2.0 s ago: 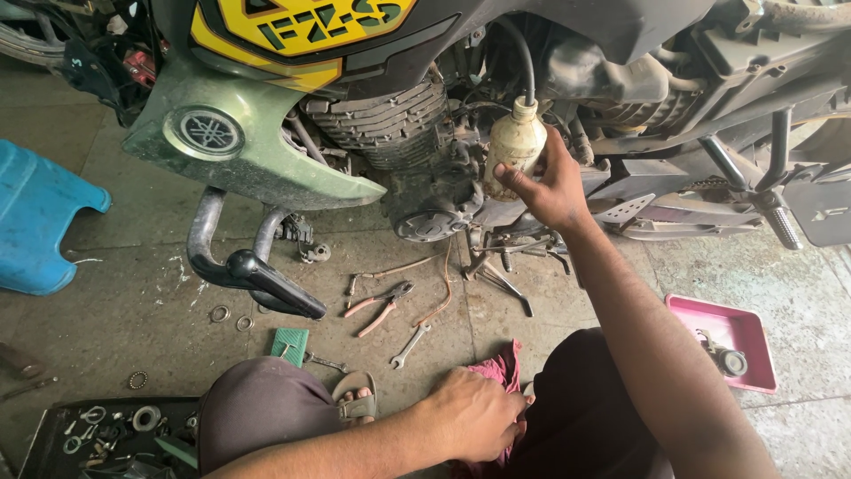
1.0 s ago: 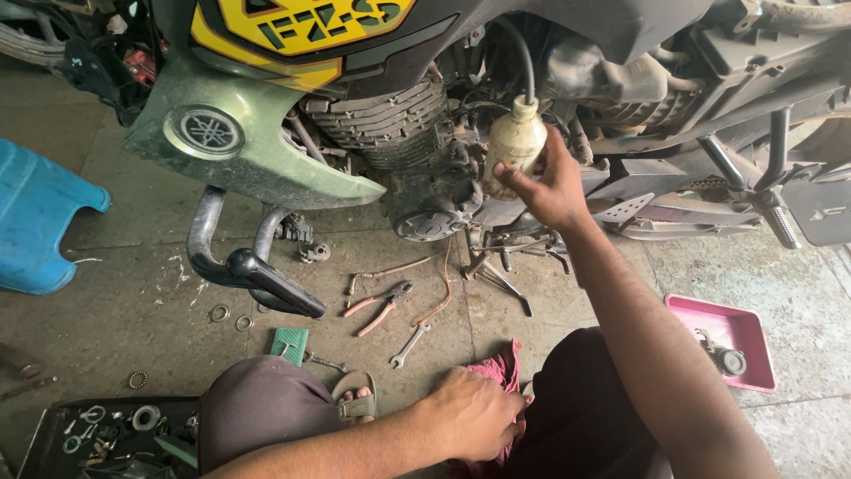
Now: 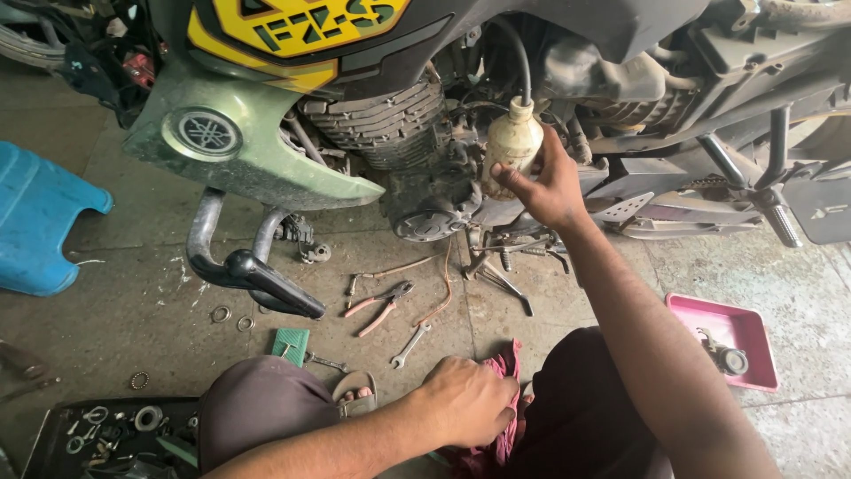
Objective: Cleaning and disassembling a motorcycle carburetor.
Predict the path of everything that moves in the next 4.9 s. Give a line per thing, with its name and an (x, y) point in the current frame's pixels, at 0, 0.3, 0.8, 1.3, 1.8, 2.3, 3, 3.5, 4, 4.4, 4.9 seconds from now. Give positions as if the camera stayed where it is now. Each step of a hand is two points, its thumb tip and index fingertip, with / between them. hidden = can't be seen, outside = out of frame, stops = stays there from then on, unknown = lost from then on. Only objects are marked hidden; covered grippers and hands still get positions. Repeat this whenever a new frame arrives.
cream bottle cap: hidden hidden hidden hidden hidden (446, 87) (457, 78) (466, 72) (476, 81) (484, 87) (493, 95)
left hand: (509, 415)/(497, 399) (507, 415)/(495, 401) (508, 416)/(495, 400) (504, 411)/(494, 395) (505, 380)/(486, 374) (481, 55)/(469, 85) (463, 26)/(467, 61) (434, 22)/(484, 49) (473, 104)/(477, 138) (528, 87)/(509, 90) (540, 83)/(517, 98)

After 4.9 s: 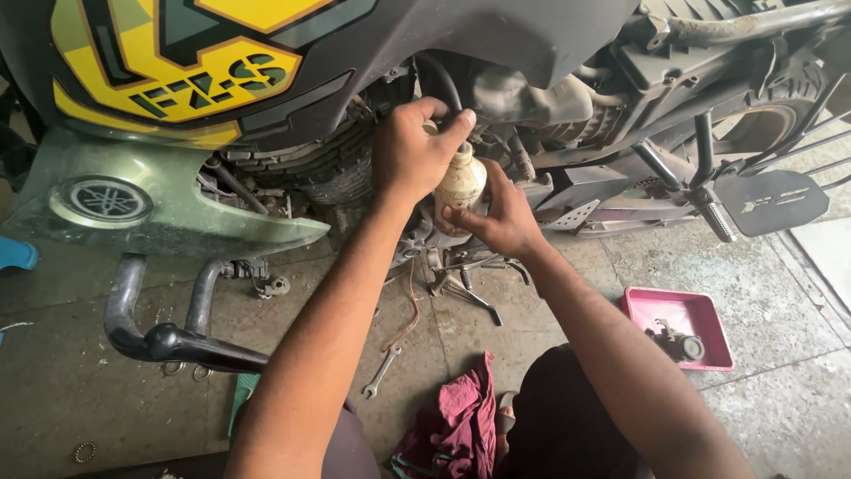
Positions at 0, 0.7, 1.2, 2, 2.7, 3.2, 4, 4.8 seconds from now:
cream plastic bottle: (461, 189) (455, 192) (457, 193) (457, 194) (458, 203) (456, 204) (437, 224) (421, 299)
cream bottle cap: (431, 128) (424, 129) (424, 132) (426, 136) (427, 143) (421, 157) (412, 199) (416, 255)
black rubber fuel hose: (447, 84) (444, 84) (447, 86) (447, 90) (443, 100) (444, 111) stops
left hand: (474, 115)/(454, 128) (467, 118)/(451, 116) (469, 118)/(453, 114) (467, 124)/(454, 123) (469, 134)/(453, 129) (415, 123)/(425, 131) (432, 210)/(423, 174) (444, 264)/(454, 200)
right hand: (443, 215)/(468, 164) (442, 220)/(466, 165) (440, 221)/(466, 167) (440, 222)/(468, 168) (443, 229)/(467, 176) (443, 234)/(466, 178) (428, 262)/(444, 185) (428, 337)/(411, 257)

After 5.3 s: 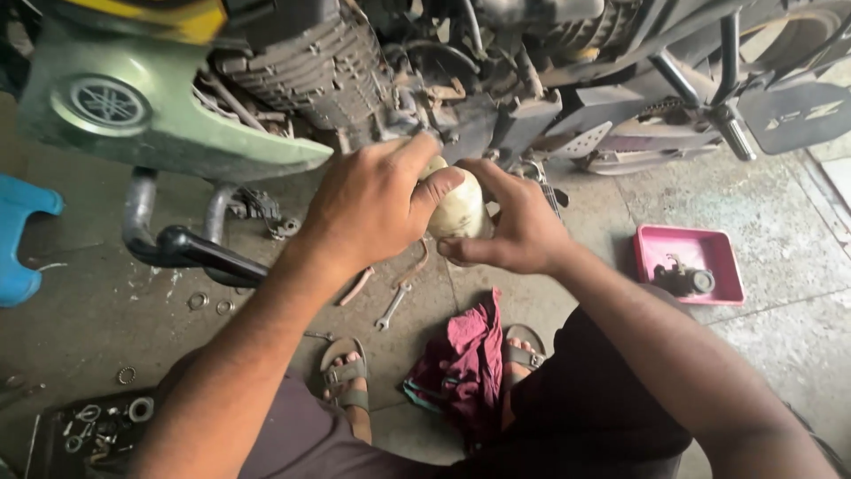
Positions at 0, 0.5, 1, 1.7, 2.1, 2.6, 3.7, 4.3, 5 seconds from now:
cream plastic bottle: (455, 208) (476, 262) (435, 249) (453, 249) stops
cream bottle cap: (433, 169) hidden hidden (461, 242) stops
maroon cloth rag: (460, 366) (460, 366) (460, 366) (454, 341) (427, 345) (417, 340) (553, 319) (538, 395) (538, 395)
pink plastic tray: (689, 265) (689, 265) (689, 265) (689, 265) (693, 272) (640, 270) (594, 274) stops
blue-handled screwdriver: hidden hidden (614, 348) (623, 397) (633, 308) (578, 289) hidden (637, 331) (691, 384)
left hand: (454, 174)/(420, 173) (488, 264)/(472, 239) (423, 253)/(429, 239) (461, 373)/(462, 354) (429, 364)/(423, 351) (419, 361)/(422, 341) (529, 324)/(558, 283) (630, 221)/(653, 274) (694, 329)/(683, 327)
right hand: (448, 253)/(456, 166) (600, 190)/(596, 144) (575, 352)/(580, 342) (619, 406)/(631, 409) (632, 313)/(655, 300) (575, 289)/(587, 288) outside (647, 341)/(628, 316) (717, 404)/(703, 371)

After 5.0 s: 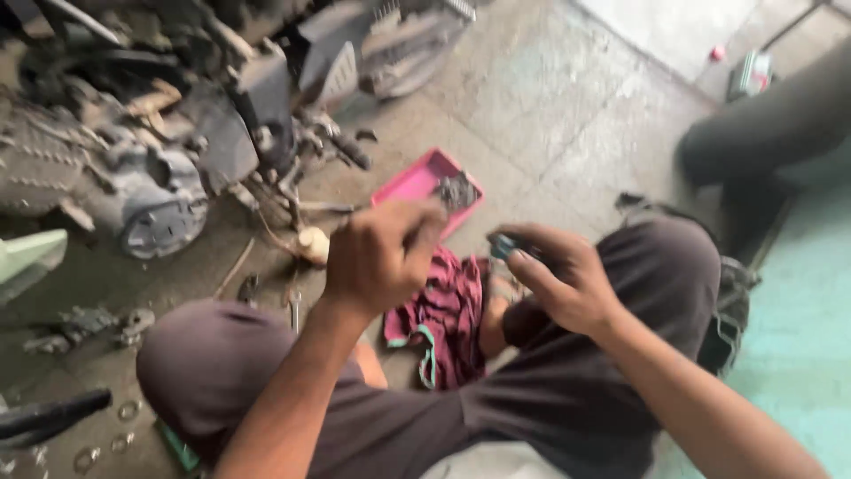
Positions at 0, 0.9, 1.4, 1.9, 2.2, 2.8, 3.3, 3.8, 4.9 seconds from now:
maroon cloth rag: (439, 317) (439, 317) (439, 317) (440, 356) (454, 328) stops
metal carburetor: (455, 192) (455, 192) (455, 192) (455, 192) (461, 199) (432, 196) (416, 205) (414, 209) (419, 223)
blue-handled screwdriver: (499, 246) (515, 226) (583, 132) (608, 127) (638, 128) (535, 192) (480, 240) (433, 282) (458, 217)
left hand: (436, 209)/(437, 210) (476, 226)/(467, 202) (482, 228)/(483, 194) (456, 326)/(446, 320) (468, 229)/(453, 183) (441, 186)/(434, 191) (410, 191)/(416, 198) (397, 191)/(408, 201) (427, 214)/(420, 211)
right hand: (517, 250)/(501, 229) (527, 246)/(534, 204) (583, 147)/(584, 135) (616, 125)/(610, 125) (647, 129)/(633, 131) (533, 199)/(540, 209) (453, 258)/(450, 257) (445, 287)/(440, 285) (439, 219)/(455, 202)

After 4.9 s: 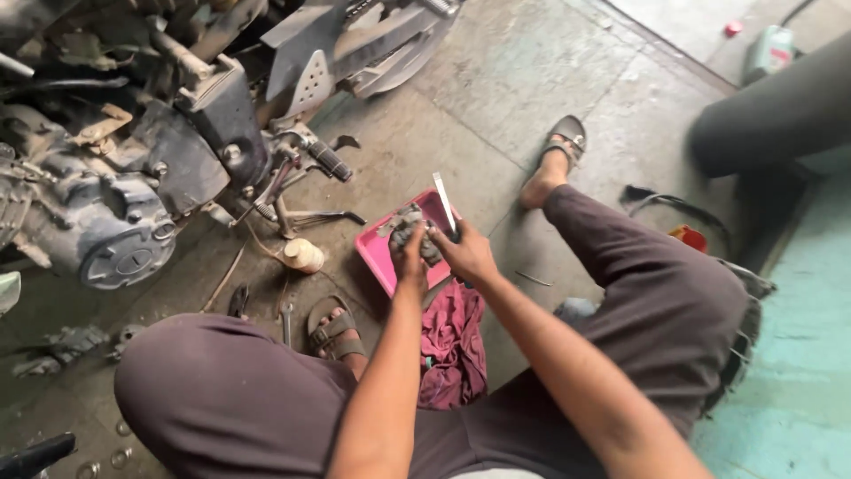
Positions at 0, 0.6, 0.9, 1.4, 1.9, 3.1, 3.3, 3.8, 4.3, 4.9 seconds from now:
metal carburetor: (412, 234) (438, 213) (435, 205) (427, 222) (415, 231) (421, 224) (422, 224) (425, 225) (427, 229) (431, 237)
blue-handled screwdriver: (452, 226) (464, 206) (465, 210) (458, 226) (468, 214) (474, 297) (474, 298) (477, 292) (478, 301) (471, 301)
left hand: (421, 223)/(415, 218) (409, 209)/(427, 203) (404, 195)/(416, 190) (413, 197)/(429, 197) (407, 216)/(413, 214) (398, 211)/(416, 213) (399, 211)/(415, 213) (401, 210)/(416, 210) (407, 213)/(415, 211) (412, 228)/(409, 221)
right hand: (431, 231)/(449, 210) (451, 217)/(446, 209) (468, 207)/(448, 205) (458, 224)/(444, 221) (460, 221)/(461, 228) (485, 303)/(484, 314) (486, 303)/(484, 314) (482, 307)/(488, 288) (493, 306)/(489, 322) (482, 303)/(468, 301)

